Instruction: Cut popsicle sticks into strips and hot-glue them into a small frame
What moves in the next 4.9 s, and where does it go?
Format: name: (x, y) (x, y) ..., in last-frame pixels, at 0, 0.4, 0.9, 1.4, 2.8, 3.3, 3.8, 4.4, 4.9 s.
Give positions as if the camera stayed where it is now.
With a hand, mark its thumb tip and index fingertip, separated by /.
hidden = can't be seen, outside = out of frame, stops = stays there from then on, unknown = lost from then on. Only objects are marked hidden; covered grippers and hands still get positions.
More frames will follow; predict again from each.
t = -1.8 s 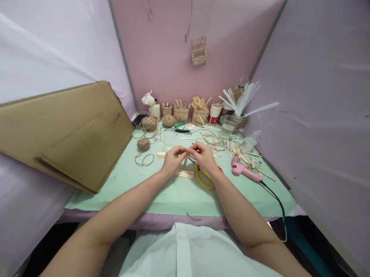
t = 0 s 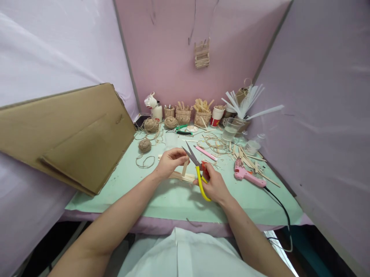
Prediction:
yellow and red scissors: (198, 170) (198, 171) (211, 193) (217, 202) hidden (221, 220) (223, 200) (225, 173) (219, 168)
wooden popsicle stick: (185, 168) (185, 168) (192, 194) (196, 202) (191, 214) (190, 215) (190, 216) (195, 211) (196, 203)
left hand: (189, 157)/(187, 156) (190, 159)/(187, 157) (200, 174)/(196, 173) (204, 184)/(201, 182) (206, 200)/(204, 196) (206, 202)/(203, 198) (207, 202)/(204, 199) (204, 199)/(208, 193) (204, 189)/(205, 191)
right hand: (197, 179)/(199, 168) (197, 179)/(201, 175) (206, 199)/(213, 205) (211, 205)/(213, 218) unknown

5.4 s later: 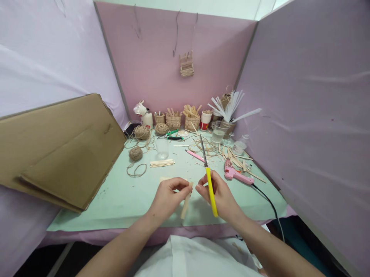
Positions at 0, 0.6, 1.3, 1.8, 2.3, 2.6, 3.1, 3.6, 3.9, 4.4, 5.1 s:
yellow and red scissors: (208, 172) (213, 205) (215, 208) (218, 211) (220, 216) (222, 220) (222, 226) (225, 205) (227, 192) (218, 177) (216, 170)
wooden popsicle stick: (186, 202) (194, 204) (200, 208) (204, 212) (202, 218) (197, 218) (189, 221) (188, 221) (190, 215) (190, 204) (192, 207)
left hand: (192, 186)/(192, 190) (199, 183)/(196, 187) (203, 187)/(200, 189) (207, 190)/(203, 192) (209, 195)/(205, 197) (209, 200)/(204, 200) (204, 205)/(202, 206) (204, 206)/(202, 205) (204, 199)/(202, 201) (199, 189)/(198, 190) (198, 188)/(200, 192)
right hand: (196, 187)/(206, 186) (209, 213)/(215, 224) (209, 213)/(213, 225) (213, 217)/(218, 228) unknown

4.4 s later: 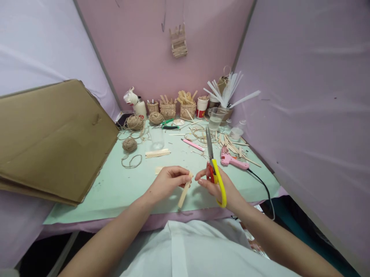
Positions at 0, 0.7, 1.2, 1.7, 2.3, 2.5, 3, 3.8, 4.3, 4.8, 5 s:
yellow and red scissors: (213, 165) (210, 157) (212, 162) (202, 193) (202, 193) (202, 194) (203, 194) (207, 197) (206, 193) (207, 182) (209, 180)
wooden popsicle stick: (184, 192) (187, 194) (186, 191) (185, 191) (189, 194) (189, 195) (189, 195) (184, 199) (170, 171) (165, 151) (165, 151)
left hand: (193, 177)/(193, 178) (192, 176)/(195, 180) (192, 176)/(192, 180) (187, 175)/(187, 177) (189, 177)/(189, 178) (189, 177)/(190, 178) (190, 178)/(190, 181) (189, 184)/(190, 185) (179, 170)/(180, 172) (162, 150)/(164, 150) (164, 150)/(166, 150)
right hand: (199, 180)/(206, 178) (192, 177)/(203, 170) (201, 174)/(209, 176) (200, 208)/(209, 200) (199, 208)/(208, 200) (199, 208)/(208, 200) (203, 204)/(210, 204) (205, 209)/(214, 202) (206, 206)/(213, 200) (204, 193)/(213, 191) (205, 189)/(213, 189)

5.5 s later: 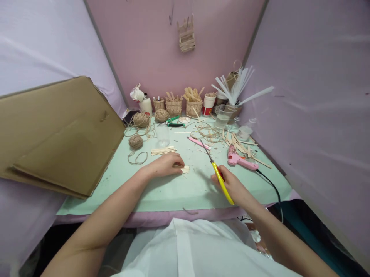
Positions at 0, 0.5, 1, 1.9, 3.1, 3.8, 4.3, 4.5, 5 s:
yellow and red scissors: (215, 167) (214, 168) (216, 162) (213, 135) (207, 134) (209, 135) (206, 136) (205, 136) (210, 134)
wooden popsicle stick: (181, 168) (181, 168) (176, 163) (189, 149) (190, 152) (190, 152) (190, 151) stops
left hand: (183, 171)/(184, 169) (183, 167)/(182, 168) (185, 159)/(184, 159) (191, 144)/(188, 142) (194, 149)/(196, 151) (192, 154)/(195, 152) stops
right hand: (210, 174)/(218, 178) (209, 174)/(218, 179) (209, 170)/(216, 173) (198, 141)/(206, 141) (191, 144)/(200, 141) (192, 144)/(203, 142) (190, 146)/(199, 141) (190, 146)/(199, 140) (193, 144)/(203, 141)

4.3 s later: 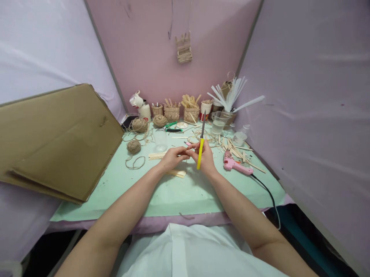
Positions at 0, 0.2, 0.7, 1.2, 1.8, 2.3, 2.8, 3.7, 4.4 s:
yellow and red scissors: (202, 142) (201, 142) (205, 140) (208, 140) (212, 145) (212, 153) (205, 187) (213, 198) (220, 208)
wooden popsicle stick: (187, 155) (187, 155) (188, 154) (187, 158) (187, 167) (188, 173) (185, 187) (196, 197) (196, 204)
left hand: (189, 157)/(190, 156) (189, 157)/(190, 156) (189, 157)/(191, 157) (191, 153)/(192, 152) (194, 159)/(193, 161) (192, 167)/(191, 168) (189, 170)/(188, 172) (202, 178)/(200, 179) (208, 186)/(205, 189)
right hand: (187, 150)/(196, 146) (187, 151)/(196, 146) (189, 149)/(199, 146) (190, 147)/(198, 145) (194, 155)/(200, 154) (194, 164)/(201, 163) (201, 203)/(211, 195) (209, 210)/(219, 208) (215, 220)/(224, 221)

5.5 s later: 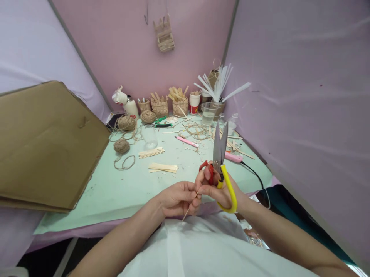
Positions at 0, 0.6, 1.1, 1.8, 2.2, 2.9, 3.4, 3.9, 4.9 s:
yellow and red scissors: (220, 171) (212, 161) (202, 187) (204, 191) (206, 194) (210, 201) (209, 188) (205, 184) (205, 177)
wooden popsicle stick: (190, 207) (188, 190) (182, 189) (184, 194) (182, 198) (175, 203) (174, 187) (159, 177) (156, 150)
left hand: (198, 193)/(200, 196) (195, 175)/(195, 178) (185, 169)/(184, 172) (188, 171)/(187, 175) (190, 175)/(189, 178) (192, 183)/(189, 187) (181, 169)/(180, 172) (166, 157)/(165, 161) (158, 147)/(160, 148)
right hand: (197, 187)/(211, 181) (199, 175)/(207, 173) (197, 198)/(208, 198) (199, 195)/(207, 203) (203, 201)/(211, 209) (207, 212)/(213, 218) (203, 193)/(213, 205) (201, 188)/(207, 199) (199, 182)/(203, 190)

